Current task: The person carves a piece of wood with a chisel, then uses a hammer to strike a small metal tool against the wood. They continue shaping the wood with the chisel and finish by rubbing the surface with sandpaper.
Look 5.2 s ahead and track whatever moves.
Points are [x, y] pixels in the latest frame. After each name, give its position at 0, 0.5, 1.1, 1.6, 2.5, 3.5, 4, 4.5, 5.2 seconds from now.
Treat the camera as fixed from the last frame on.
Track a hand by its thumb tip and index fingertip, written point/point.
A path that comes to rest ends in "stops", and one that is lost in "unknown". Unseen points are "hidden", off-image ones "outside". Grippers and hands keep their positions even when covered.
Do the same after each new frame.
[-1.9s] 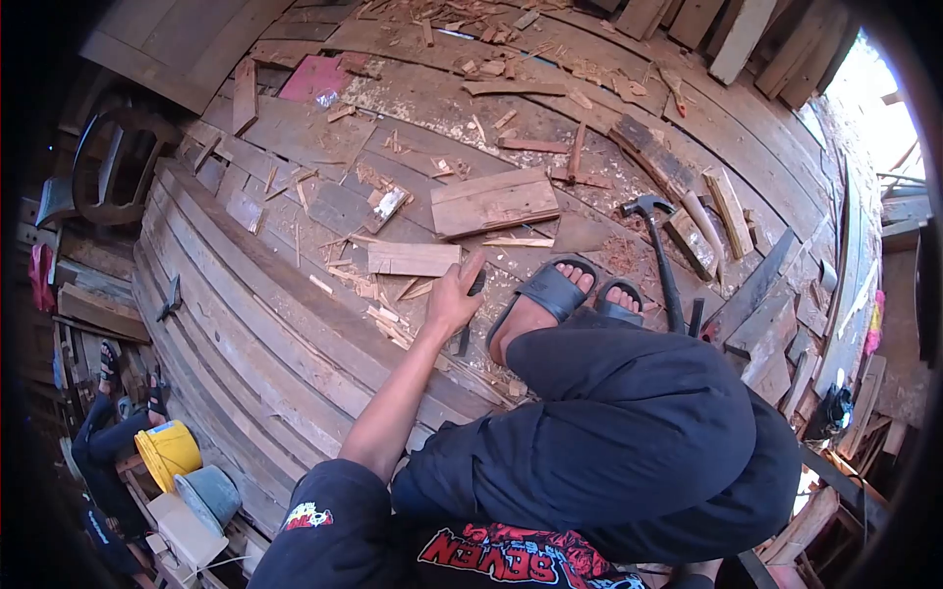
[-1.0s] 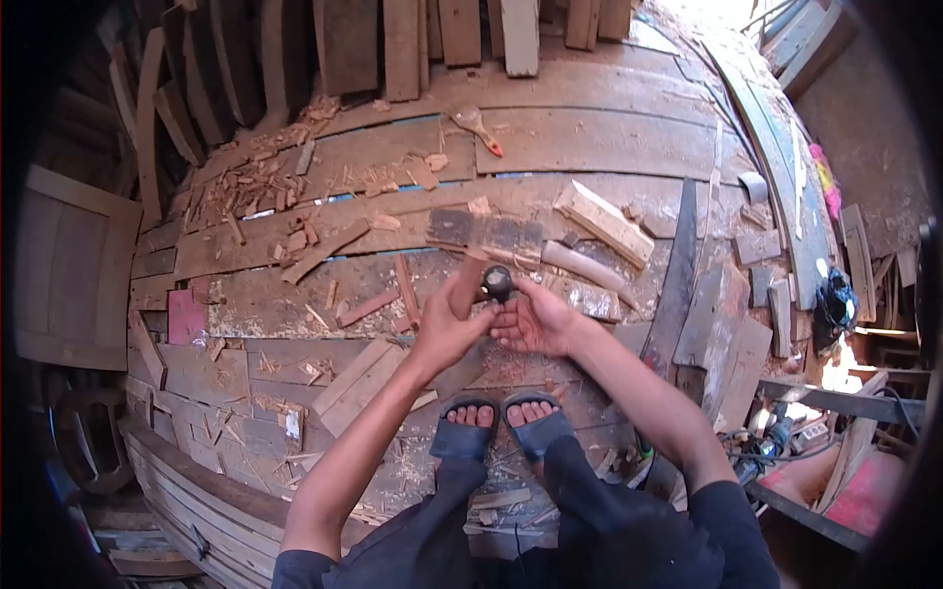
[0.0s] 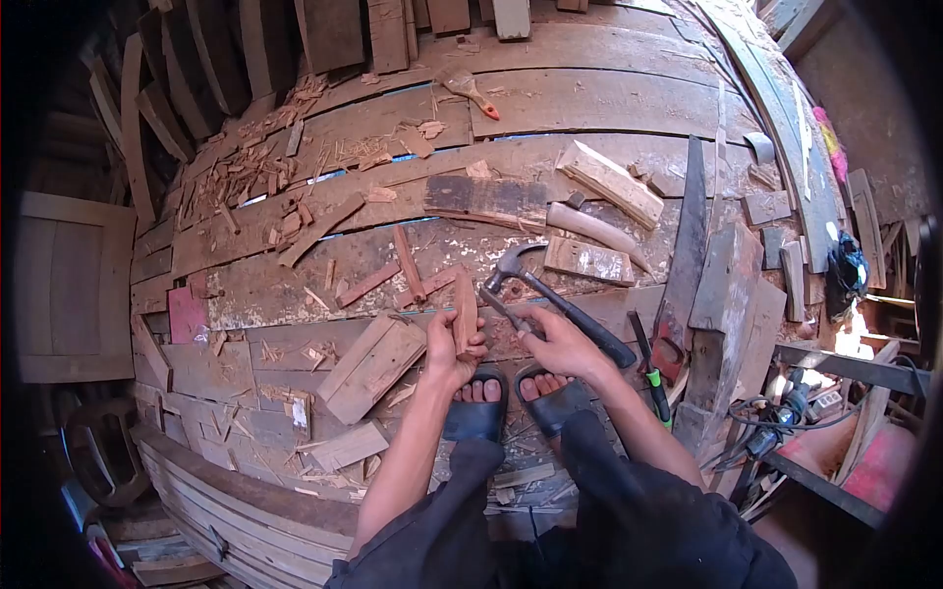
small reddish wooden stick: [466, 309] [461, 304] [464, 309] [465, 310] [466, 309] [469, 330] [470, 330] [464, 318] [470, 327]
chisel with black-wrapped handle: [519, 324] [516, 313] [503, 329] [497, 312] [500, 317] [528, 308] [521, 323] [530, 292] [530, 304]
left hand: [454, 308]/[473, 311] [468, 318]/[474, 319] [474, 327]/[471, 331] [469, 327]/[464, 288] [467, 332]/[465, 287] [472, 347]/[456, 330] [459, 329]/[477, 339] [473, 328]/[465, 312] [462, 331]/[463, 329]
right hand: [523, 337]/[519, 311] [518, 321]/[513, 309] [511, 340]/[500, 319] [509, 327]/[500, 306] [513, 331]/[507, 315] [543, 318]/[543, 296] [539, 335]/[520, 310] [540, 304]/[533, 283] [533, 315]/[531, 295]

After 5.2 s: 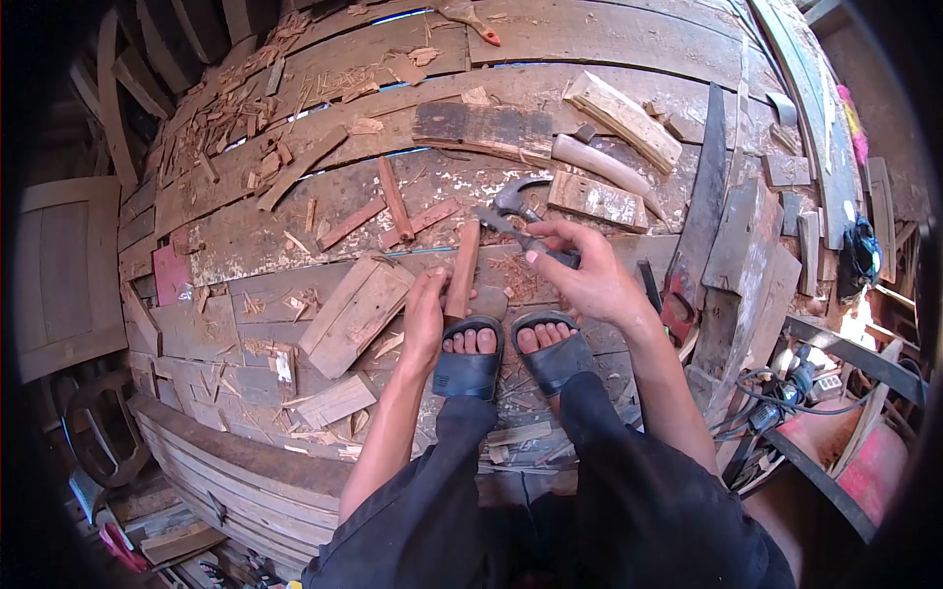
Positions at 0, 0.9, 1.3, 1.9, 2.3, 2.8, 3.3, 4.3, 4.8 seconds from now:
chisel with black-wrapped handle: [532, 244] [500, 286] [497, 281] [485, 282] [483, 280] [494, 244] [485, 275] [490, 283] [502, 255]
left hand: [453, 275]/[455, 272] [459, 273]/[485, 282] [483, 283]/[476, 274] [483, 275]/[481, 271] [485, 274]/[481, 277] [485, 276]/[489, 282] [447, 266]/[479, 290] [447, 265]/[485, 288] [463, 269]/[495, 300]
right hand: [535, 258]/[533, 234] [516, 300]/[511, 274] [514, 290]/[502, 270] [502, 309]/[498, 280] [508, 317]/[502, 294] [501, 257]/[489, 234] [503, 296]/[501, 280] [507, 297]/[502, 274] [511, 268]/[508, 247]

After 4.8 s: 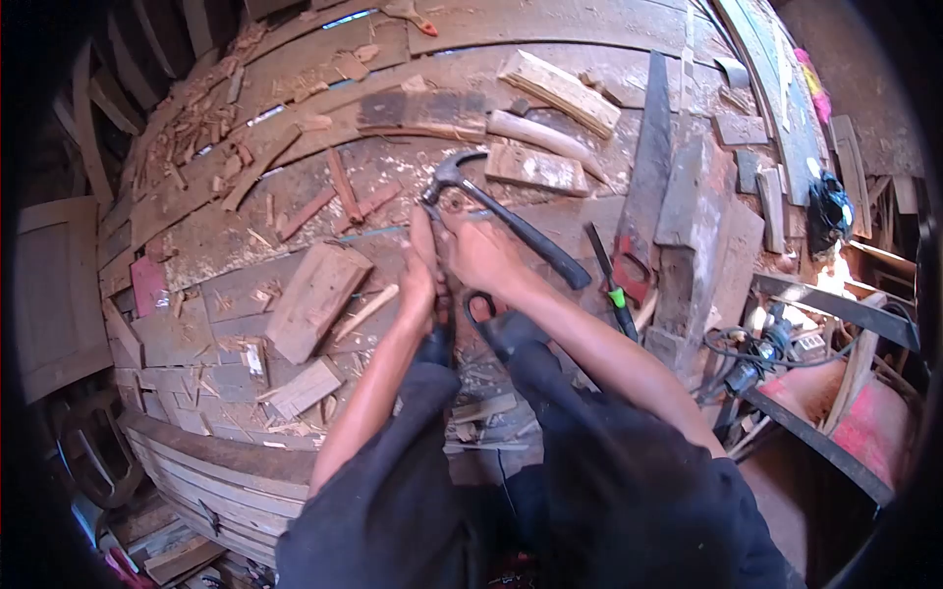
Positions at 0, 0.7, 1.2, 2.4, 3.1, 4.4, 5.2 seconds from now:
small reddish wooden stick: [423, 240] [417, 238] [417, 238] [417, 238] [416, 242] [420, 241] [398, 239]
chisel with black-wrapped handle: [441, 225] [439, 255] [439, 257] [435, 249] [436, 227] [432, 217] [512, 170]
left hand: [408, 245]/[442, 273] [397, 243]/[436, 259] [399, 241]/[436, 260] [398, 240]/[436, 261] [404, 244]/[438, 274] [399, 244]/[438, 271] [397, 257]/[385, 239]
right hand: [449, 236]/[446, 218] [457, 269]/[450, 245] [457, 282]/[451, 252] [458, 278]/[449, 244] [463, 261]/[457, 231] [445, 236]/[444, 211] [520, 192]/[527, 166]

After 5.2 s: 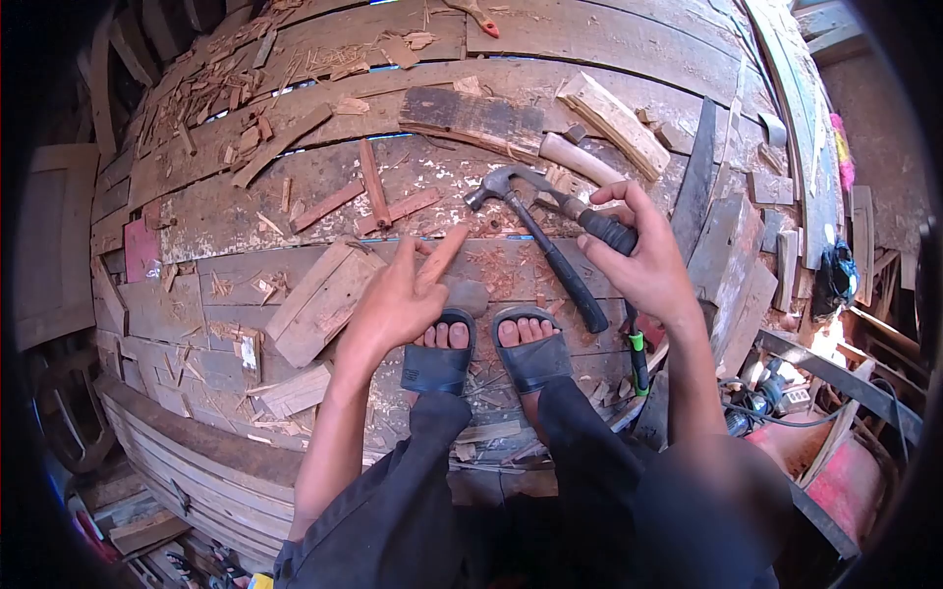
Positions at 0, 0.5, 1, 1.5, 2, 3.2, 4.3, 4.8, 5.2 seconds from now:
small reddish wooden stick: [439, 261] [435, 256] [449, 265] [445, 270] [457, 251] [442, 262] [430, 273] [427, 277] [421, 286]
chisel with black-wrapped handle: [586, 216] [607, 220] [564, 212] [539, 222] [574, 214] [540, 198] [594, 169] [568, 180] [489, 216]
left hand: [437, 282]/[423, 257] [440, 267]/[420, 253] [457, 276]/[442, 268] [453, 281]/[439, 273] [466, 260]/[446, 251] [450, 268]/[438, 264] [438, 273]/[424, 265] [437, 280]/[422, 275] [435, 289]/[420, 278]
right hand: [592, 242]/[601, 215] [565, 210]/[586, 195] [481, 208]/[517, 218] [483, 215]/[503, 221] [532, 204]/[546, 211] [509, 179]/[522, 195] [540, 150]/[558, 162] [516, 168]/[535, 174] [444, 215]/[464, 207]

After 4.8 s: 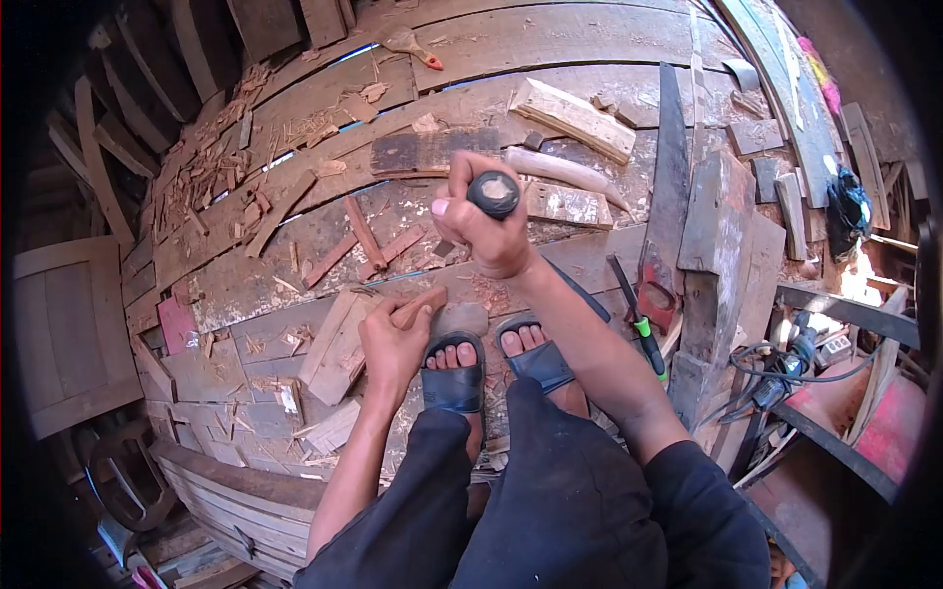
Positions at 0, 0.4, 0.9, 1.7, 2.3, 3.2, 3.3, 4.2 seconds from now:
chisel with black-wrapped handle: [486, 200] [443, 246] [461, 247] [444, 247] [449, 245] [442, 257] [445, 262] [453, 258]
right hand: [436, 205]/[457, 204] [404, 254]/[420, 244] [427, 251]/[441, 251] [411, 254]/[427, 249] [416, 261]/[421, 245] [399, 270]/[420, 270] [399, 273]/[422, 272] [415, 266]/[438, 266]

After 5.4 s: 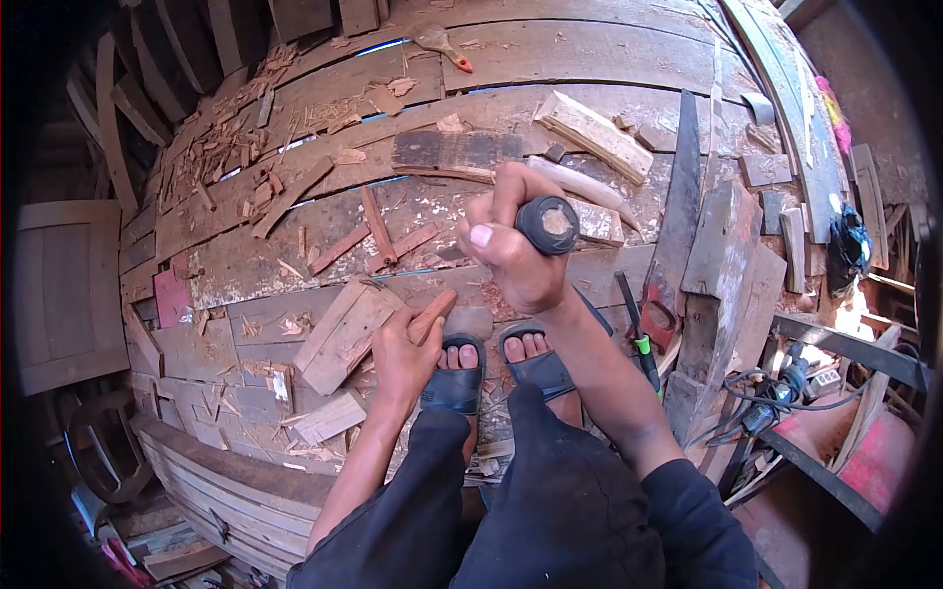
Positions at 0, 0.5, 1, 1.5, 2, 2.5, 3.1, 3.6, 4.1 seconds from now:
chisel with black-wrapped handle: [539, 227] [529, 235] [547, 215] [537, 219] [551, 226] [513, 243] [500, 250] [497, 224] [480, 263]
right hand: [476, 232]/[502, 232] [457, 244]/[487, 242] [480, 221]/[507, 224] [472, 230]/[495, 230] [484, 234]/[513, 236] [443, 259]/[476, 257] [435, 259]/[466, 262] [446, 234]/[473, 238] [433, 278]/[457, 276]

